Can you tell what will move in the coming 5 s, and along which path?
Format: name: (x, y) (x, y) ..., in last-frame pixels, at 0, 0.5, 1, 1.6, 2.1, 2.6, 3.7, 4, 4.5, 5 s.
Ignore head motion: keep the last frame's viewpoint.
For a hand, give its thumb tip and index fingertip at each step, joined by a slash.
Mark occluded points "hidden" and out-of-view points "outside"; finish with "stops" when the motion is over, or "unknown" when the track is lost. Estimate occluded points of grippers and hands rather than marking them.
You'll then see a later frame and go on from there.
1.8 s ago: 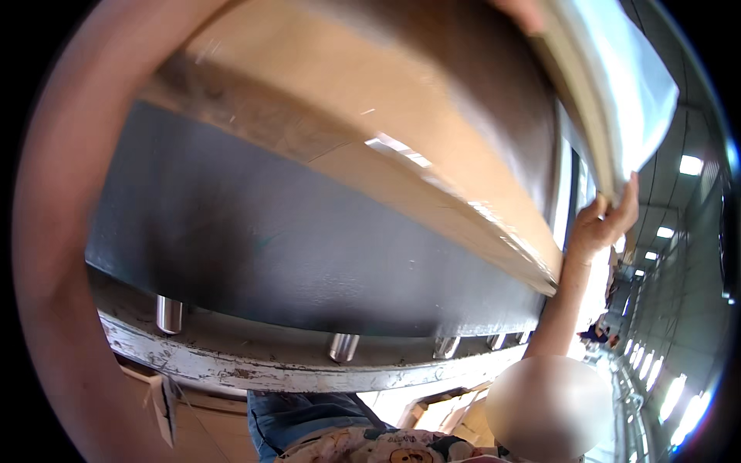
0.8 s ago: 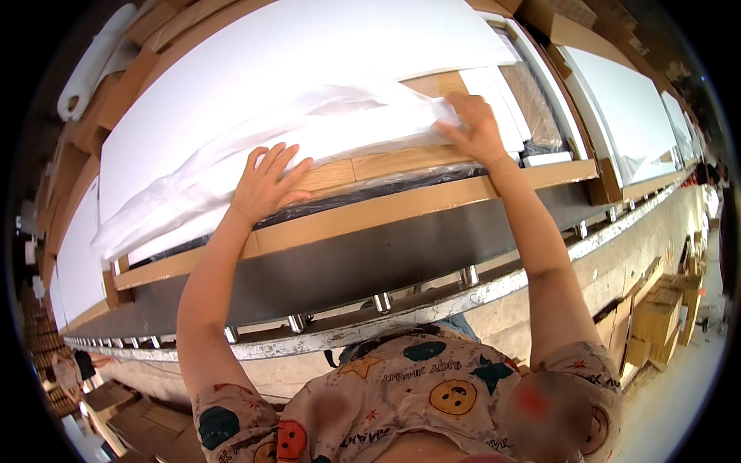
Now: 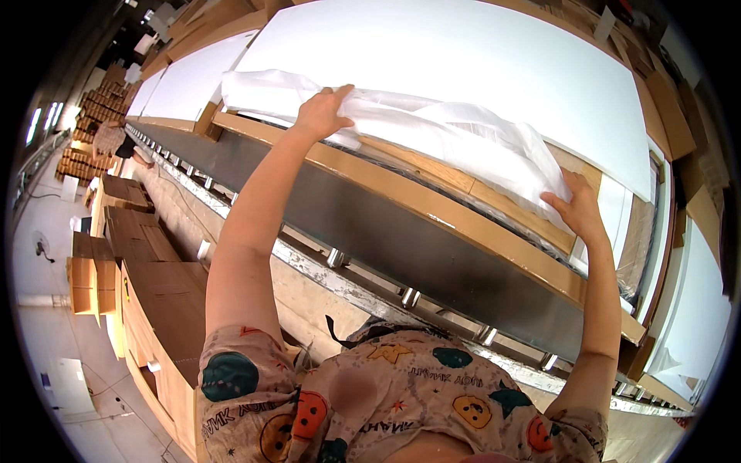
thin translucent foam wrap: (411, 125) (424, 125) (415, 131) (420, 151) (430, 165) (420, 167) (405, 156) (406, 155) (405, 159) (399, 155)
small white foam block: (614, 220) (614, 220) (614, 220) (614, 220) (614, 220) (614, 220) (595, 221) stops
left hand: (346, 121)/(348, 88) (367, 135)/(355, 137) (369, 135)/(363, 137) (347, 141)/(332, 130) (353, 134)/(336, 117) (354, 134)/(334, 126) (344, 130)/(328, 125) stops
right hand: (546, 195)/(558, 169) (555, 181)/(569, 167) (550, 190)/(566, 170) (559, 250)/(555, 230) (550, 249)/(545, 233) (548, 244)/(551, 226) (598, 221)/(613, 211) (597, 224)/(614, 212) (612, 233)/(622, 217) (611, 235)/(612, 228)

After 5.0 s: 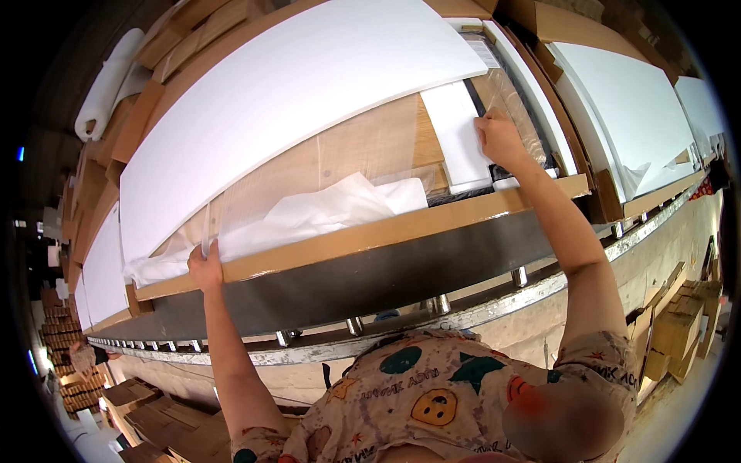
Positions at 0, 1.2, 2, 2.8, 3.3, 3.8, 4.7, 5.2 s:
thin translucent foam wrap: (287, 211) (280, 219) (273, 224) (192, 256) (117, 302) stops
large white foam board: (102, 269) (102, 269) (102, 269) (102, 269) (102, 269) (102, 269) (102, 269) (96, 286)
left hand: (214, 242)/(204, 246) (230, 249)/(218, 242) (229, 240)/(218, 242) (228, 267)/(212, 260) (260, 392)/(260, 391) (264, 418)/(268, 418) (174, 382)/(176, 381) (107, 325)/(100, 321)
right hand: (482, 130)/(478, 123) (408, 203)/(400, 182) (417, 194)/(406, 176) (222, 276)/(215, 275) (159, 332)/(158, 331) (124, 296)/(124, 293) (129, 288)/(126, 282) (113, 303)/(109, 304)

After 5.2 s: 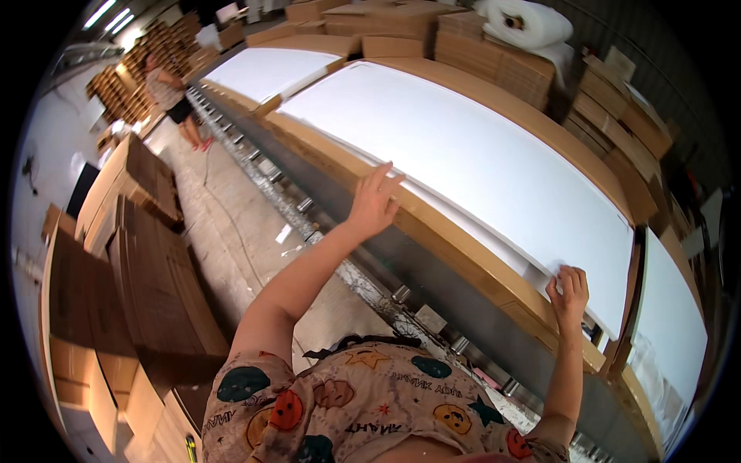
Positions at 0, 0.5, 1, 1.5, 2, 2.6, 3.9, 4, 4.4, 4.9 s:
large white foam board: (475, 156) (506, 183) (515, 197) (586, 217) (582, 198) (559, 178) (543, 158) stops
thin translucent foam wrap: (457, 218) (457, 218) (457, 218) (457, 218) (457, 218) (428, 186) (427, 176) (438, 175) (437, 184) (441, 181)
left hand: (394, 202)/(400, 179) (380, 148)/(399, 131) (380, 152)/(403, 139) (423, 181)/(430, 168) (420, 204)/(430, 177) (421, 193)/(421, 189) (451, 167)/(431, 165) (455, 164)/(440, 158) (437, 206)/(460, 180) (435, 223)/(463, 190)
right hand: (558, 280)/(562, 274) (565, 279)/(576, 261) (571, 347)/(585, 324) (607, 379)/(621, 364) (617, 328)/(628, 308) (576, 272)/(584, 252) (536, 228)/(541, 235) (546, 222)/(550, 231) (534, 229)/(540, 222) (513, 249)/(520, 224)

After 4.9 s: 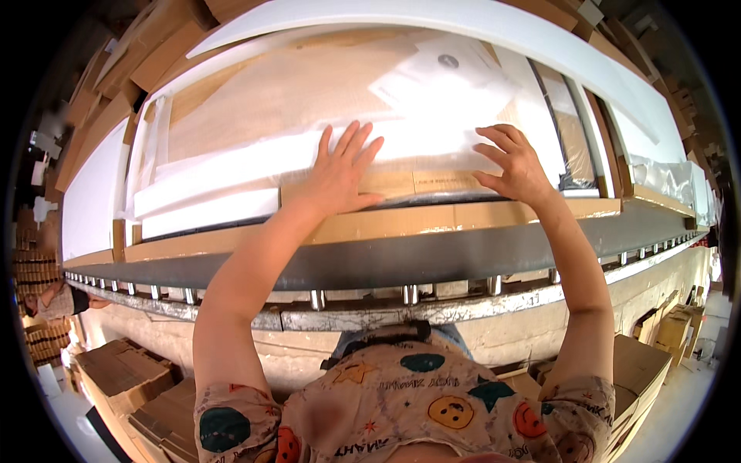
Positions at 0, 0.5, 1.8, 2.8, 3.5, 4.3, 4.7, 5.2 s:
large white foam board: (475, 17) (438, 6) (363, 100) (379, 95) stops
thin translucent foam wrap: (336, 139) (295, 144) (359, 155) (358, 153) (358, 142) (375, 145) (378, 140) (359, 140)
long wooden panel: (394, 183) (394, 183) (394, 183) (394, 183) (388, 165) (398, 158) (399, 158) (389, 159)
left hand: (376, 198)/(377, 139) (381, 195)/(379, 134) (369, 196)/(352, 148) (357, 184)/(367, 141) (348, 159)/(338, 134) (339, 162)/(356, 147) (340, 159)/(355, 142) (346, 154)/(361, 138)
right hand: (482, 166)/(475, 135) (507, 58)/(495, 35) (531, 127)/(506, 104) (476, 176)/(470, 162) (480, 154)/(460, 136) (486, 151)/(465, 135) (495, 147)/(461, 124) (502, 152)/(479, 132)

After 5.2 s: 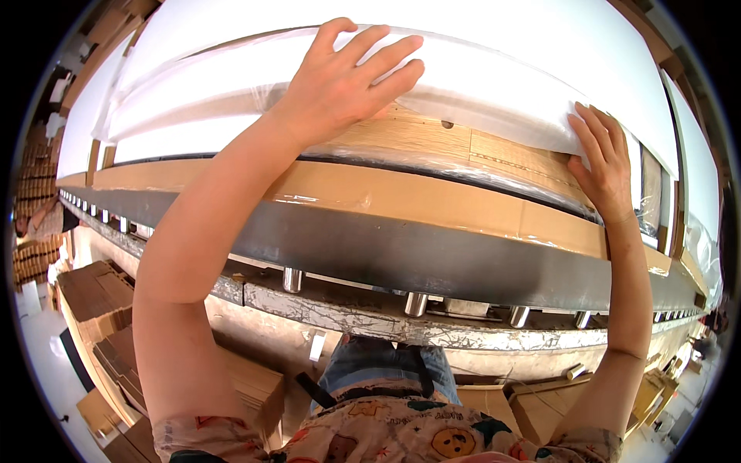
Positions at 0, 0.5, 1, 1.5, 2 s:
thin translucent foam wrap: (405, 75) (440, 77) (523, 98) (468, 61) (446, 45)
long wooden panel: (452, 104) (470, 94) (514, 99) (484, 78) (481, 69)
left hand: (382, 85)/(413, 64) (390, 67)/(404, 54) (367, 50)/(391, 23) (387, 71)/(390, 71) (380, 61)/(409, 7)
right hand: (587, 155)/(572, 117) (584, 143)/(571, 99) (592, 133)/(614, 93) (598, 132)/(610, 97) (602, 137)/(612, 100)

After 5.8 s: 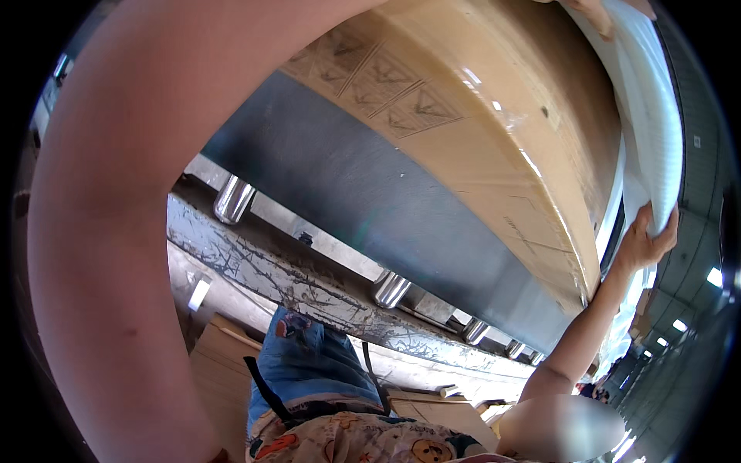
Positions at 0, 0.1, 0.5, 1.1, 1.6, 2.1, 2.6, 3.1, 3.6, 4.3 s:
thin translucent foam wrap: (648, 104) (641, 95) (618, 71) (607, 38) (600, 36) (597, 35) (596, 35) (597, 37) (610, 43) (546, 63)
long wooden panel: (637, 110) (629, 99) (619, 95) (612, 78) (611, 79) (607, 80) (606, 81) (608, 80) (619, 85) (552, 119)
right hand: (646, 198)/(669, 199) (641, 194)/(666, 194) (633, 193)/(664, 194) (624, 195)/(661, 194) stops

